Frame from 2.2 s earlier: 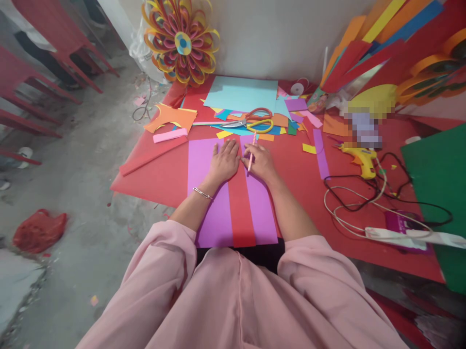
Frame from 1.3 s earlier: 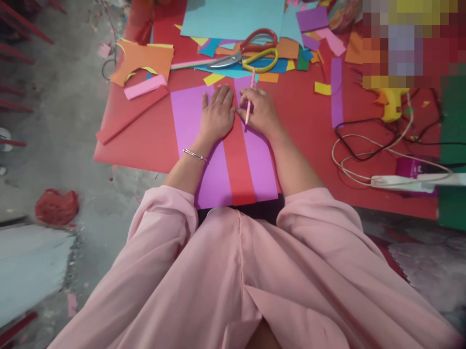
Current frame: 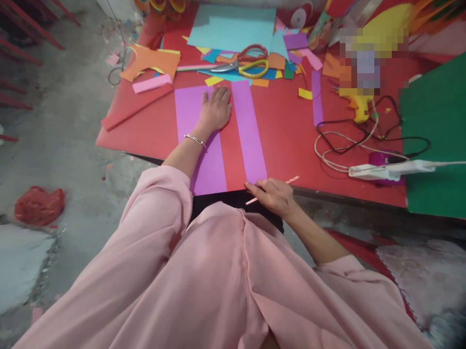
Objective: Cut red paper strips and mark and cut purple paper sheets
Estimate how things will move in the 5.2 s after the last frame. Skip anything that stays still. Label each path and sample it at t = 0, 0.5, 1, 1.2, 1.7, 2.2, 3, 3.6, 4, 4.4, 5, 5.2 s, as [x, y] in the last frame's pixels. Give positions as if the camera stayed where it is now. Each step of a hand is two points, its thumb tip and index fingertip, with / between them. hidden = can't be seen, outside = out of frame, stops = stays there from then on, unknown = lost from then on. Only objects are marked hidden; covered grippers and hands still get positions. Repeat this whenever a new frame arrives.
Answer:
pink pencil: [273, 190] [277, 123] [253, 90] [251, 90] [254, 76] [253, 77] [251, 78] [249, 85] [254, 91] [258, 107] [265, 139] [266, 149]
right hand: [254, 188]/[245, 190] [276, 114]/[256, 106] [239, 75]/[239, 85] [234, 77]/[237, 85] [243, 61]/[237, 80] [235, 70]/[237, 84] [234, 72]/[236, 85] [236, 79]/[238, 91] [238, 87]/[240, 98] [240, 104]/[241, 113] [245, 134]/[246, 142] [246, 141]/[247, 149]

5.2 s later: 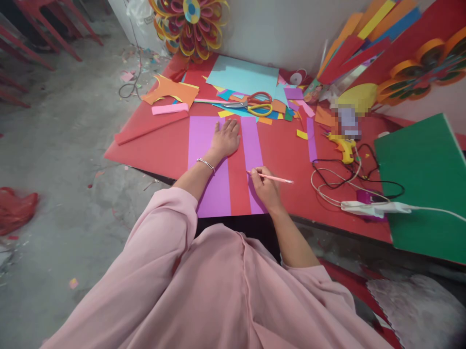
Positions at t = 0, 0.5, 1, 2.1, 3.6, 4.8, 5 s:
pink pencil: [270, 177] [266, 153] [260, 126] [246, 115] [243, 120] [247, 100] [245, 99]
red paper strip: [237, 168] [238, 169] [237, 171] [238, 170] [238, 171] [235, 155] [234, 156]
purple paper sheet: [227, 167] [227, 167] [227, 167] [227, 167] [227, 166] [227, 142] [227, 145]
left hand: [238, 136]/[240, 125] [238, 135]/[240, 125] [238, 135]/[241, 126] [238, 135]/[241, 125] [239, 135]/[241, 125] [238, 122]/[245, 107] [238, 122]/[243, 107]
right hand: [253, 169]/[252, 175] [257, 141]/[254, 145] [257, 124]/[257, 125] [248, 115]/[242, 115] [239, 115]/[239, 114] [242, 94]/[239, 100] [240, 95]/[239, 102]

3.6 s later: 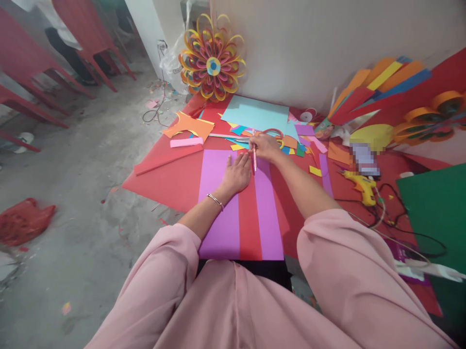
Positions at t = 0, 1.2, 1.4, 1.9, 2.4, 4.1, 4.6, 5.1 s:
pink pencil: [254, 153] [260, 139] [257, 137] [258, 136] [256, 138] [352, 171] [375, 195] [285, 164]
red paper strip: [248, 204] [246, 189] [245, 190] [245, 187] [244, 190] [260, 188] [252, 212] [257, 207]
purple paper sheet: [238, 203] [240, 183] [239, 184] [239, 180] [238, 184] [239, 203] [238, 216] [242, 202]
purple paper sheet: hidden hidden hidden hidden hidden [247, 159] [241, 188] [230, 198]
left hand: [250, 170]/[253, 158] [250, 158]/[257, 144] [250, 157]/[255, 143] [250, 156]/[256, 142] [248, 158]/[253, 147] unknown
right hand: [251, 149]/[251, 148] [255, 134]/[252, 137] [252, 134]/[251, 138] [255, 132]/[253, 137] [255, 136]/[252, 139] [307, 168]/[294, 173] [329, 189]/[321, 189] [278, 158]/[284, 163]

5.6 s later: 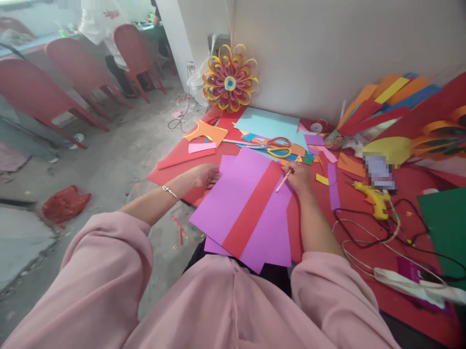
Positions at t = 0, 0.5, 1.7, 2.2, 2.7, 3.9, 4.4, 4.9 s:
pink pencil: [286, 176] hidden [289, 182] [290, 183] [290, 182] [287, 174] [284, 178] [293, 187]
red paper strip: [253, 208] hidden [250, 213] [247, 214] [248, 213] [262, 210] [257, 216] [262, 224]
purple paper sheet: [242, 204] hidden [242, 209] [237, 209] [240, 207] [251, 206] [247, 212] [252, 219]
purple paper sheet: [240, 207] [242, 220] [161, 40] [233, 101] [264, 127] [270, 126] stops
scissors with red and yellow handles: [264, 146] [264, 146] [264, 146] [264, 146] [264, 146] [266, 150] [269, 154] [295, 157]
left hand: [219, 168]/[218, 172] [208, 206]/[207, 217] [120, 80]/[122, 71] unknown

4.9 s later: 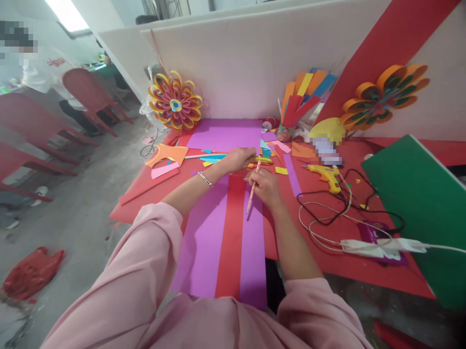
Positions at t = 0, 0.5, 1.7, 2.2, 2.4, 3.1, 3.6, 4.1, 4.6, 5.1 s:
pink pencil: [253, 187] [254, 178] [251, 174] [253, 195] stops
red paper strip: [232, 233] [238, 223] [232, 191] stops
purple paper sheet: [221, 231] [227, 222] [225, 190] stops
scissors with red and yellow handles: [251, 158] [263, 159] stops
left hand: [252, 159]/[255, 161] [247, 147]/[246, 151] [236, 203]/[241, 190] [237, 205]/[241, 190] [237, 206]/[241, 190] stops
right hand: [249, 179]/[252, 187] [250, 169]/[253, 177] [245, 168]/[247, 170] [247, 191]/[249, 193] [247, 191]/[249, 193] [246, 194]/[249, 194] stops

